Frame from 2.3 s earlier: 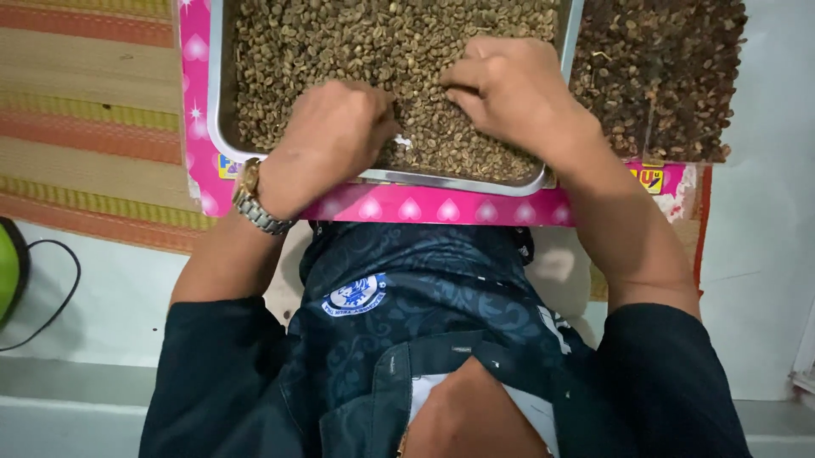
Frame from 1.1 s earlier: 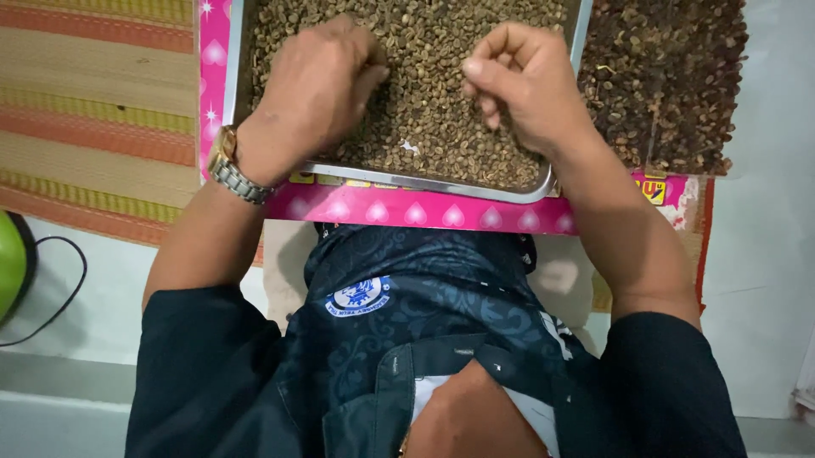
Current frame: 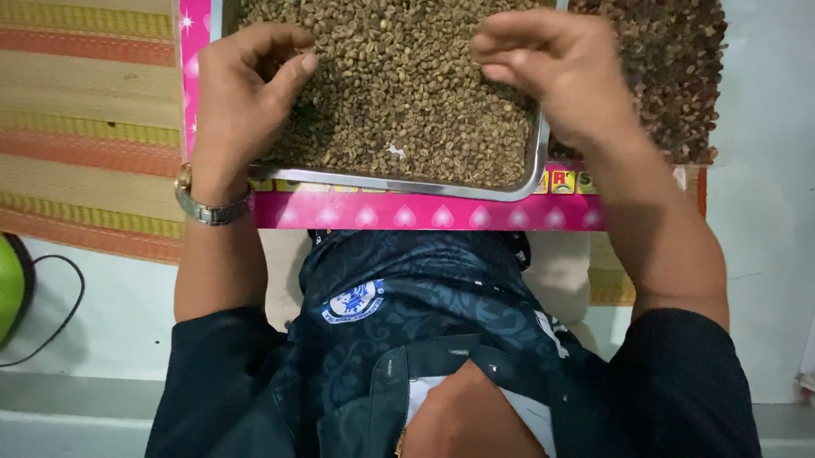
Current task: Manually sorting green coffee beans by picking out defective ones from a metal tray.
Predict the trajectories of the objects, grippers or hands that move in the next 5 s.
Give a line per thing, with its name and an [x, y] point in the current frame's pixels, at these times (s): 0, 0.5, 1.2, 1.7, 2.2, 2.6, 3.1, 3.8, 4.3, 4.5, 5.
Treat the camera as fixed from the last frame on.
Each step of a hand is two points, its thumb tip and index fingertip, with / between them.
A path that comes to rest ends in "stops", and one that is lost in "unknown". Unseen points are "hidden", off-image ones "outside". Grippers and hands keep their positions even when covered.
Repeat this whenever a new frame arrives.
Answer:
left hand: [310, 66]/[306, 40] [325, 77]/[323, 52] [332, 68]/[332, 46] [348, 65]/[347, 53] [353, 10]/[355, 19] [366, 49]/[376, 43] [376, 34]/[378, 26] [350, 6]/outside [392, 58]/[390, 28] [397, 38]/[381, 29] [385, 9]/[370, 8]
right hand: [507, 58]/[491, 21] [628, 42]/[575, 8] [621, 21]/outside [442, 71]/[437, 48] [449, 28]/[441, 16] outside [434, 5]/[442, 1] outside outside outside outside

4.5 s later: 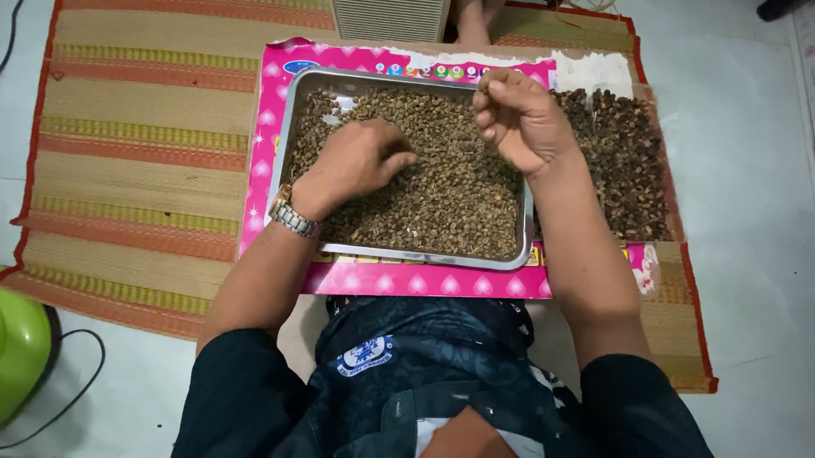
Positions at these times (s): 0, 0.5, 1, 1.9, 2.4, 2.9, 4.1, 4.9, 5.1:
left hand: [413, 158]/[401, 152] [406, 141]/[395, 139] [372, 121]/[361, 116] [354, 119]/[344, 118] [354, 134]/[353, 127] [354, 136]/[352, 127] [353, 135]/[350, 129] [383, 141]/[389, 138] [399, 173]/[411, 170]
right hand: [492, 86]/[485, 82] [490, 93]/[482, 91] [495, 113]/[492, 92] [586, 109]/[586, 98] [473, 151]/[461, 143] [475, 156]/[471, 157] [528, 167]/[517, 153] [472, 176]/[454, 164] [464, 179]/[446, 166]

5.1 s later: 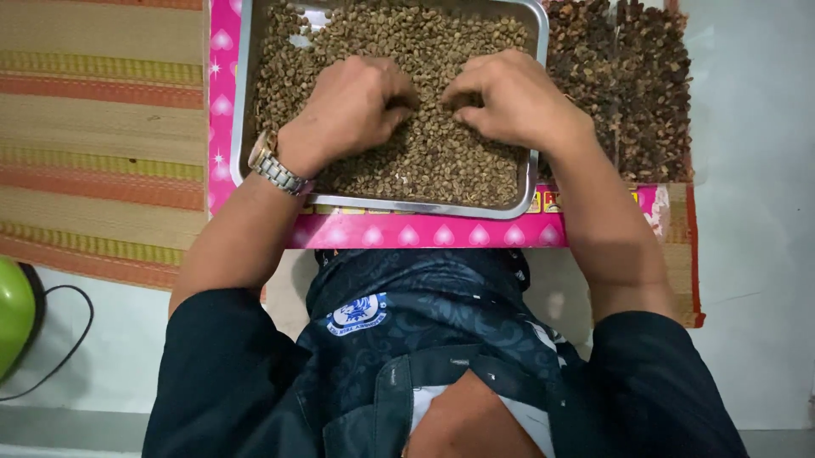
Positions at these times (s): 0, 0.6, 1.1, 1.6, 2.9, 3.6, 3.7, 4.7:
left hand: [393, 109]/[407, 105] [384, 95]/[392, 93] [449, 118]/[451, 121] [428, 106]/[422, 104] [302, 39]/[303, 30] [385, 128]/[401, 91] [418, 106]/[427, 99] [350, 122]/[369, 113]
right hand: [470, 117]/[449, 100] [453, 115]/[455, 110] [493, 92]/[478, 84] [479, 140]/[467, 133] [583, 51]/[585, 33] [503, 82]/[503, 65] [505, 77]/[500, 64] [486, 84]/[478, 70]

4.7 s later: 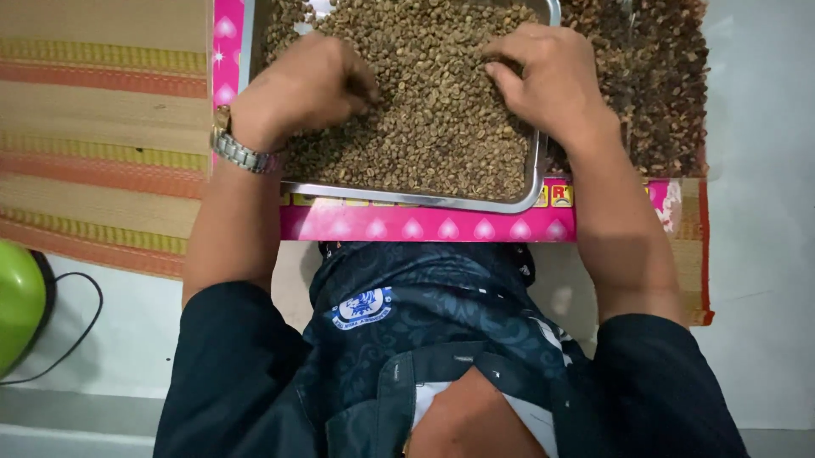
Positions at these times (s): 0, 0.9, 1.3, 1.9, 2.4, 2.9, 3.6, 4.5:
small coffee bean: hidden hidden hidden [485, 63] [477, 62] [447, 81] hidden hidden
left hand: [354, 106]/[374, 96] [364, 118]/[376, 114] [372, 113]/[377, 108] [403, 115]/[418, 110] [408, 109]/[415, 109] [431, 81]/[439, 75] [435, 71]/[428, 63] [422, 79]/[413, 72]
right hand: [496, 67]/[488, 52] [460, 138]/[451, 130] [456, 152]/[460, 144] [493, 62]/[487, 77] [482, 57]/[481, 64] [457, 87]/[448, 75] [612, 35]/[614, 23] [475, 52]/[478, 33]

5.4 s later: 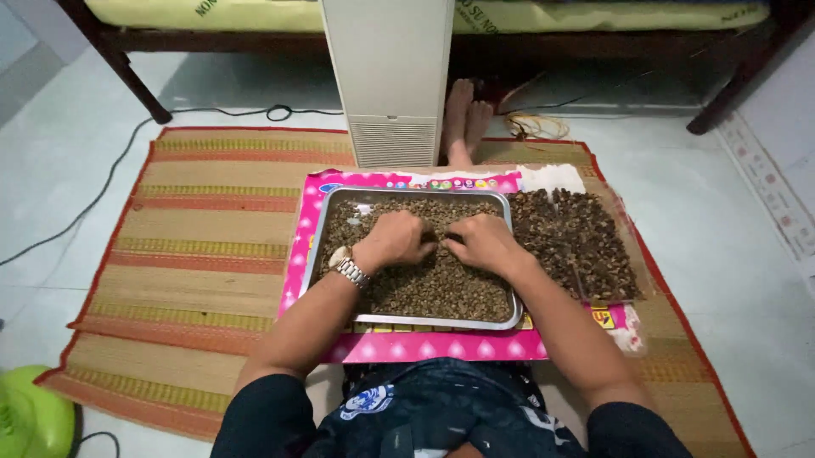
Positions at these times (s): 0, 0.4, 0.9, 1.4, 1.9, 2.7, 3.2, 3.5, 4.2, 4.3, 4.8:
left hand: [431, 248]/[415, 238] [427, 246]/[420, 240] [425, 253]/[418, 247] [427, 227]/[425, 224] [425, 226]/[421, 221] [396, 218]/[392, 226] [404, 224]/[414, 223] [420, 253]/[427, 247] [402, 232]/[411, 231] [400, 236]/[412, 233] [399, 240]/[411, 238]
right hand: [450, 244]/[458, 240] [453, 237]/[451, 235] [448, 255]/[450, 245] [449, 233]/[451, 235] [454, 233]/[457, 229] [444, 251]/[446, 261] [477, 221]/[467, 214] [489, 219]/[477, 212] [503, 211]/[494, 197] [502, 214]/[493, 205] [459, 235]/[448, 219]

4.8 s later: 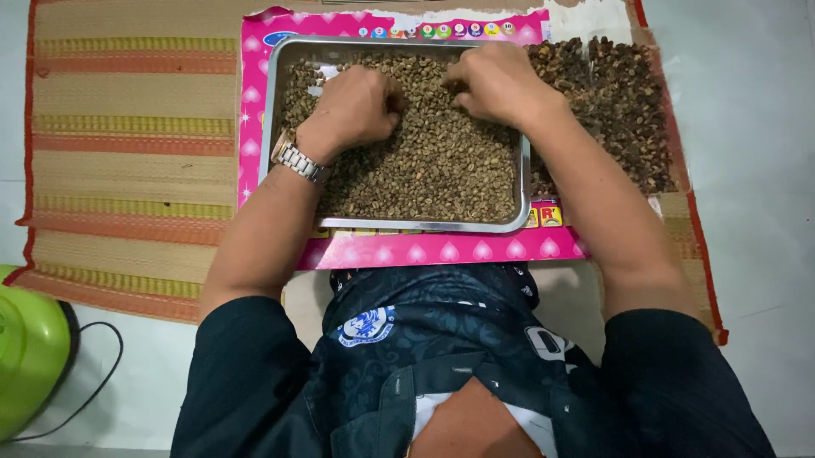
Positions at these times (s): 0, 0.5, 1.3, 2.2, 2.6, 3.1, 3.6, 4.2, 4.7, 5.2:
left hand: [383, 113]/[399, 109] [381, 115]/[398, 111] [376, 123]/[393, 116] [362, 117]/[374, 112] [362, 103]/[374, 98] [360, 100]/[374, 98] [373, 109]/[381, 102] [326, 73]/[343, 64] [415, 87]/[426, 91] [309, 165]/[309, 161]
right hand: [461, 102]/[447, 79] [467, 99]/[462, 94] [478, 77]/[458, 67] [479, 131]/[474, 118] [445, 93]/[439, 89] [445, 99]/[448, 99] [542, 83]/[515, 71] [499, 113]/[491, 97] [478, 102]/[467, 94] [480, 103]/[475, 95]

